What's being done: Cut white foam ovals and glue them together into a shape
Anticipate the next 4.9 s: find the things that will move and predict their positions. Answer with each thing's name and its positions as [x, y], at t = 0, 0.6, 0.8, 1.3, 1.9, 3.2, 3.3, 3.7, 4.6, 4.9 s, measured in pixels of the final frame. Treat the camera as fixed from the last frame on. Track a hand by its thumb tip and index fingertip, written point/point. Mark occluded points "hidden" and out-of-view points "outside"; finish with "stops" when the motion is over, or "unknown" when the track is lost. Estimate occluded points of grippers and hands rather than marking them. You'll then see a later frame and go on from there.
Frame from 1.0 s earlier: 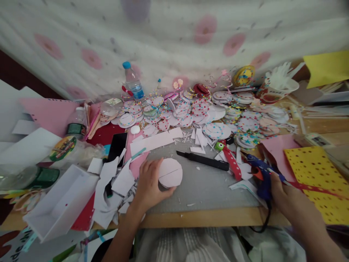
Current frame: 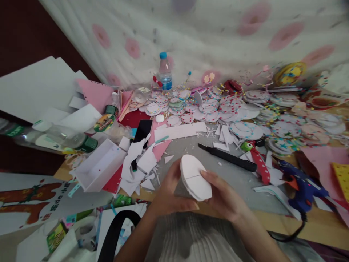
white layered foam oval: [195, 178] [191, 176] [193, 177] [195, 177] [193, 175] [193, 174] [193, 173] [185, 170] [188, 168] [188, 166]
left hand: [196, 207]/[187, 158] [184, 180]/[195, 161] [188, 185]/[195, 160] [192, 190]/[196, 158] [193, 202]/[192, 153] [197, 202]/[191, 155] [197, 206]/[188, 152] [177, 164]/[180, 157] [181, 169]/[181, 167] [176, 161]/[183, 156]
right hand: [198, 171]/[190, 175] [199, 204]/[193, 158] [195, 201]/[188, 160] [197, 205]/[193, 161] [199, 206]/[196, 161] [193, 195]/[195, 157] [192, 191]/[196, 154] [198, 177]/[199, 154] [205, 172]/[201, 170] [210, 177]/[197, 171]

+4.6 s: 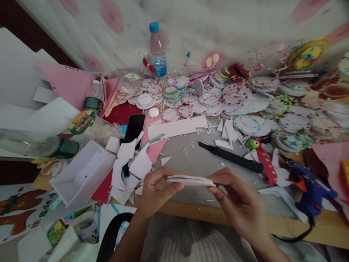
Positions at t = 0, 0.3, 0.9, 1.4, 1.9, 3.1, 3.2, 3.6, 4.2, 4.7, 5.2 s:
white layered foam oval: [190, 180] [190, 178] [190, 181] [190, 185] [191, 182] [198, 208] [197, 203] [199, 196] [191, 183] [181, 180] [184, 190]
left hand: [182, 183]/[181, 178] [175, 172]/[183, 162] [179, 179]/[183, 175] [180, 187]/[182, 187] [182, 184]/[184, 179] [192, 202]/[188, 214] [190, 196]/[187, 210] [179, 188]/[183, 201] [201, 197]/[196, 169] [175, 177]/[186, 156] [172, 167]/[192, 169]
right hand: [211, 186]/[207, 184] [216, 190]/[203, 188] [205, 187]/[202, 188] [206, 188]/[205, 192] [207, 183]/[203, 185] [202, 196]/[211, 216] [202, 193]/[205, 210] [206, 183]/[194, 188] [190, 201]/[201, 207] [209, 195]/[207, 187] [190, 213]/[179, 195]

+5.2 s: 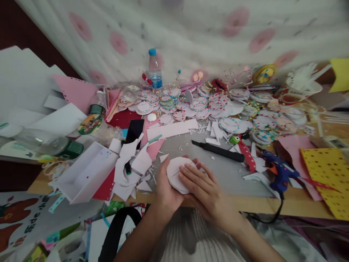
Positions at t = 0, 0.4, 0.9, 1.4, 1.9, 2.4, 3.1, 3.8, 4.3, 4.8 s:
white layered foam oval: [182, 175] [181, 176] [186, 172] [185, 138] [189, 148] [188, 149] [180, 142] [182, 144] [178, 141] [189, 145]
left hand: [170, 158]/[187, 157] [170, 161]/[185, 161] [173, 152]/[194, 151] [188, 136]/[195, 130] [194, 151]/[204, 138] [194, 150]/[201, 140] [171, 128]/[186, 128] [175, 132]/[192, 135] [170, 130]/[185, 131] [182, 132]/[192, 139]
right hand: [187, 193]/[177, 177] [195, 193]/[178, 180] [200, 194]/[183, 187] [195, 144]/[187, 133] [192, 148]/[185, 139] [192, 148]/[186, 141] [184, 144]/[180, 157] [186, 144]/[181, 155] [188, 144]/[185, 148] [184, 156]/[188, 135]

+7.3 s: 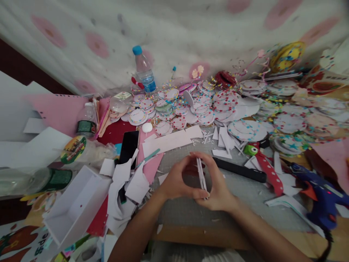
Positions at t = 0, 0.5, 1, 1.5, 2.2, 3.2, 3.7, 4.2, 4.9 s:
white layered foam oval: [202, 175] [203, 178] [202, 177] [193, 180] [213, 186] [214, 185] [214, 190] [193, 195] [193, 191]
black utility knife: [234, 168] [234, 168] [234, 168] [234, 168] [234, 168] [234, 168] [234, 168] [226, 165] [217, 210]
left hand: [209, 196]/[204, 159] [208, 201]/[204, 162] [204, 190]/[204, 160] [200, 191]/[210, 165] [139, 142]/[125, 136] [139, 140]/[122, 133] [156, 151]/[149, 141] [190, 201]/[193, 189] [187, 198]/[191, 188]
right hand: [194, 191]/[196, 157] [193, 193]/[195, 158] [191, 187]/[195, 156] [209, 184]/[212, 160] [222, 193]/[227, 198] [222, 192]/[226, 196] [225, 189]/[226, 189] [224, 168]/[225, 161] [219, 221]/[214, 205]

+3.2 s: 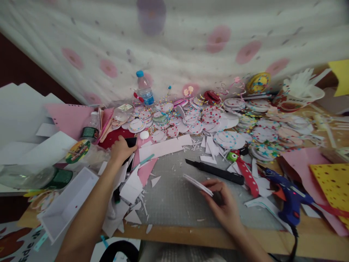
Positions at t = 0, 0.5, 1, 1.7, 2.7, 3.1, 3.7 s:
white layered foam oval: [198, 185] [197, 189] [180, 194] [180, 191] [181, 190] [181, 190] [179, 197]
black utility knife: [216, 171] [216, 171] [211, 170] [199, 206] [199, 210] [202, 206] [211, 196]
left hand: [136, 146]/[122, 139] [149, 154]/[145, 145] [177, 199]/[180, 189] [175, 196]/[179, 188] [174, 199]/[181, 186] [175, 198]/[181, 186] [172, 193]/[176, 197]
right hand: [205, 191]/[208, 195] [206, 187]/[207, 188] [209, 172]/[210, 166] [200, 216]/[198, 203] [200, 218]/[198, 205] [203, 215]/[201, 202] [204, 199]/[203, 199]

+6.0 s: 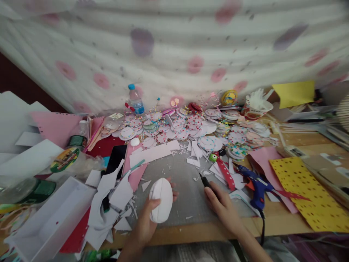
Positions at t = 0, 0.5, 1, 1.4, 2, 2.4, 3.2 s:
white layered foam oval: [161, 200] [166, 201] [176, 178] [178, 180] [173, 183] [168, 187] [180, 177]
black utility knife: [210, 190] [206, 188] [203, 193] [199, 195] [197, 195] [206, 182] [202, 183]
left hand: [160, 199]/[169, 182] [171, 206]/[177, 182] [174, 185]/[179, 165] [174, 190]/[179, 165] [171, 192]/[172, 169] [167, 197]/[171, 176] [182, 194]/[168, 164]
right hand: [205, 189]/[207, 196] [202, 191]/[202, 194] [202, 196]/[199, 197] [197, 199]/[199, 198] [196, 200]/[199, 198] [206, 186]/[207, 185] [189, 181]/[191, 186]

